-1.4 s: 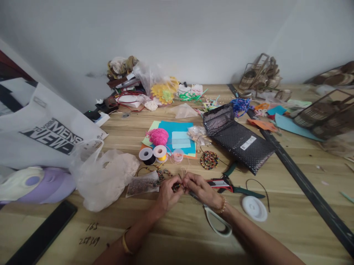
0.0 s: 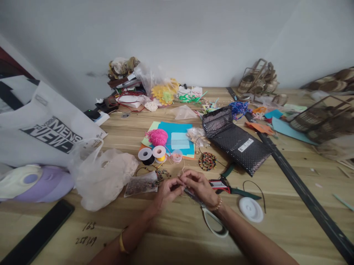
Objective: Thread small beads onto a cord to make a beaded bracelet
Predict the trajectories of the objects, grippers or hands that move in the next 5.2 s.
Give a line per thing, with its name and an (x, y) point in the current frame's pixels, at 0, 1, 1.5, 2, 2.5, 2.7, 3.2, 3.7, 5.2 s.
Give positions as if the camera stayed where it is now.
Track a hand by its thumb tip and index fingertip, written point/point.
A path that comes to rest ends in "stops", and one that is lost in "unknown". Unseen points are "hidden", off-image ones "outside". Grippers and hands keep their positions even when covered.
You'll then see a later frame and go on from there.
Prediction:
multicolored beaded bracelet on thin cord: (178, 187) (181, 196) (180, 196) (183, 192) (179, 191) (179, 190) (180, 191) (181, 191) (179, 189)
left hand: (186, 188)/(184, 190) (184, 191)/(184, 194) (183, 193)/(185, 197) (185, 187)/(186, 189) (183, 184)/(185, 186) (182, 183)/(184, 183) (183, 184)/(183, 185) (184, 186)/(183, 189) (183, 186)/(179, 181)
right hand: (182, 179)/(183, 182) (182, 181)/(184, 189) (182, 181)/(184, 189) (188, 171)/(184, 176) (183, 181)/(184, 183) (185, 178)/(185, 182) (184, 176)/(186, 183) (183, 177)/(186, 186) (182, 185)/(178, 189)

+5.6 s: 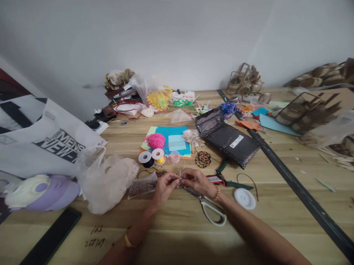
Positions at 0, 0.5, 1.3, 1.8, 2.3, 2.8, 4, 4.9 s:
multicolored beaded bracelet on thin cord: (179, 183) (179, 182) (178, 184) (177, 185) (175, 190) stops
white-handled scissors: (205, 202) (205, 202) (205, 202) (205, 202) (205, 202) (206, 202) (201, 198) (200, 195)
left hand: (181, 180)/(178, 180) (181, 183)/(178, 179) (178, 176)/(180, 182) (184, 184)/(184, 184) (182, 180)/(181, 186) (183, 180)/(182, 181) (180, 179)/(181, 186) (182, 180)/(183, 186)
right hand: (179, 182)/(181, 183) (181, 178)/(183, 183) (184, 171)/(184, 176) (182, 176)/(184, 180) (203, 190)/(201, 188) (217, 209)/(206, 196) (197, 208)/(191, 188) (193, 201)/(188, 190)

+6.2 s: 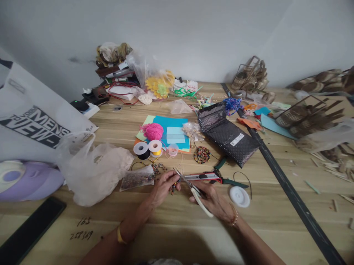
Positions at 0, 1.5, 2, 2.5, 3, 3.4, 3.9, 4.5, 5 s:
white-handled scissors: (196, 194) (199, 193) (203, 185) (200, 191) (198, 192) (197, 193) (196, 192) stops
left hand: (180, 176)/(180, 182) (181, 177)/(182, 182) (185, 181)/(185, 184) stops
right hand: (190, 199)/(186, 188) (194, 198)/(187, 191) (200, 191)/(192, 181) (195, 198)/(192, 180) (194, 201)/(191, 181) (194, 201)/(190, 181) (193, 201)/(190, 181) (194, 197)/(191, 181) (195, 195)/(192, 180)

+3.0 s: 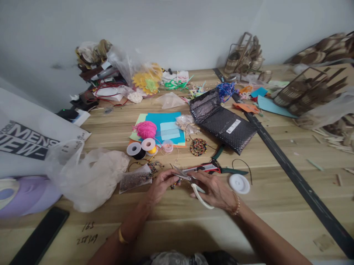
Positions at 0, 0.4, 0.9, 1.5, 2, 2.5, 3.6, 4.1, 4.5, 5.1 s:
multicolored beaded bracelet on thin cord: (175, 183) (174, 184) (174, 183) (174, 183) (174, 183) (174, 183) (176, 176) (177, 180) stops
right hand: (191, 195)/(187, 176) (191, 195)/(186, 175) (191, 195)/(187, 176) (191, 191)/(188, 175) (192, 188)/(189, 174) (193, 188)/(189, 174) (188, 185)/(183, 175) (181, 176)/(181, 177) (182, 176)/(182, 177) (179, 180)/(182, 180)

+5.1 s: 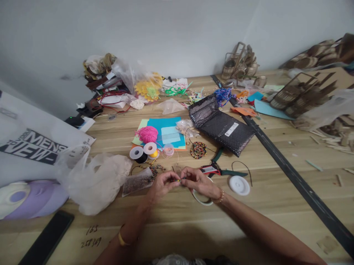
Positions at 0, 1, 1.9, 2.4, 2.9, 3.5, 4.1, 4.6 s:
left hand: (181, 183)/(179, 183) (179, 180)/(179, 181) (179, 179)/(178, 180) (177, 179)/(180, 179) (179, 181)/(180, 181) (178, 179)/(179, 176) (177, 176)/(177, 180) (176, 175)/(175, 178)

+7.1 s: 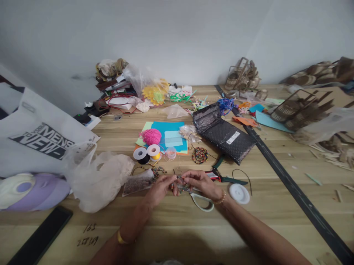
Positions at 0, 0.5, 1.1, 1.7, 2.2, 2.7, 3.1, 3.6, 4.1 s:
left hand: (176, 176)/(180, 183) (172, 173)/(176, 178) (171, 172)/(175, 176) (183, 187)/(180, 183) (183, 189)/(182, 188) (184, 188)/(181, 186) (184, 186)/(181, 186) (185, 188)/(183, 189) (182, 186)/(182, 186)

